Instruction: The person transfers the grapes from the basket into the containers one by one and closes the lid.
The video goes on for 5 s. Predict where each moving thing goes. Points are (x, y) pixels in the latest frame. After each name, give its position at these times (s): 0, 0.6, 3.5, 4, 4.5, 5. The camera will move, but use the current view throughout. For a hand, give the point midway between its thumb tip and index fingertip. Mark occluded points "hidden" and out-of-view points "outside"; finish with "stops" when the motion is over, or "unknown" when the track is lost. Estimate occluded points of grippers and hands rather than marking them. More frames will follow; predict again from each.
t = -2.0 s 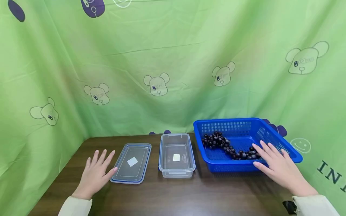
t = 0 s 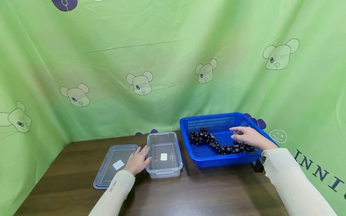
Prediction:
bunch of dark grapes: (238, 148) (238, 148) hidden hidden (232, 143) (235, 135)

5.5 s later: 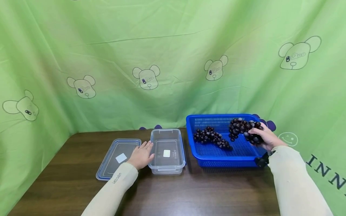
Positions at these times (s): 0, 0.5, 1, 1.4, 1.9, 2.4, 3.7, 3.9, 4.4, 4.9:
bunch of dark grapes: (245, 130) (237, 128) (228, 126) (222, 127) (210, 127) (199, 127) (169, 130) (167, 133) (166, 137) (164, 142)
right hand: (259, 127) (249, 125) (241, 123) (236, 123) (224, 123) (213, 123) (181, 127) (180, 129) (178, 134) (176, 139)

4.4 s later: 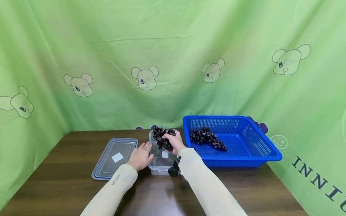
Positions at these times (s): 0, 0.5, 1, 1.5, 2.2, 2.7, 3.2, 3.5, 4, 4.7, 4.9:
bunch of dark grapes: (163, 137) (161, 142) (160, 148) (159, 151) stops
right hand: (175, 134) (173, 139) (173, 146) (173, 157) (179, 141) (199, 130) (218, 117) (226, 108) (222, 119) (216, 128) (218, 132)

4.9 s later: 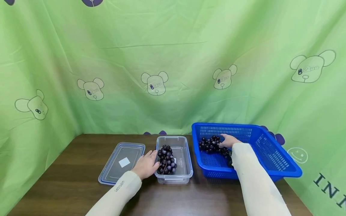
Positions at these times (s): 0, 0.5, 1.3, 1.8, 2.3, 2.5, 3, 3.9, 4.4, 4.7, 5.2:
bunch of dark grapes: (213, 145) (211, 144) (212, 149) (209, 148) (209, 148) (209, 147) (215, 140) (218, 131) (210, 133) (203, 134) (193, 131)
right hand: (229, 140) (229, 144) (233, 154) (222, 146) (224, 151) (224, 149) (224, 135) (230, 126) (223, 128) (216, 129) (206, 126)

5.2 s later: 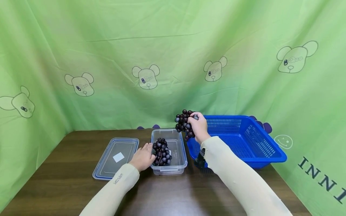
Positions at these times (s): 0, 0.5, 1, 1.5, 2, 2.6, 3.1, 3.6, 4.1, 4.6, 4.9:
bunch of dark grapes: (185, 124) (174, 127) (174, 134) (174, 137) (174, 146) (177, 145) (177, 146) (178, 152) stops
left hand: (162, 149) (162, 149) (162, 149) (162, 149) (162, 149) (162, 149) (162, 148) (146, 149) (124, 152) (112, 156) (108, 157)
right hand: (198, 119) (188, 122) (185, 128) (184, 132) (180, 142) (180, 150) (179, 149) (175, 148) (154, 151) (135, 154) (135, 158)

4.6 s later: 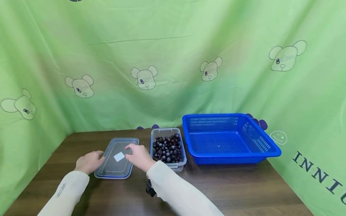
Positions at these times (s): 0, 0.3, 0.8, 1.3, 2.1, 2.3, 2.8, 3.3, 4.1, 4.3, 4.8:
clear lid with blue rim: (118, 157) (118, 157) (119, 157) (119, 157) (118, 150) (119, 148) (131, 139) (150, 132) (163, 122) (162, 119) (163, 118)
left hand: (113, 155) (109, 156) (110, 161) (107, 168) (106, 163) (107, 161) (119, 153) (140, 144) (155, 132) (153, 128) (152, 125)
right hand: (135, 152) (135, 156) (141, 164) (140, 169) (140, 162) (141, 160) (156, 149) (174, 143) (189, 129) (188, 125) (188, 119)

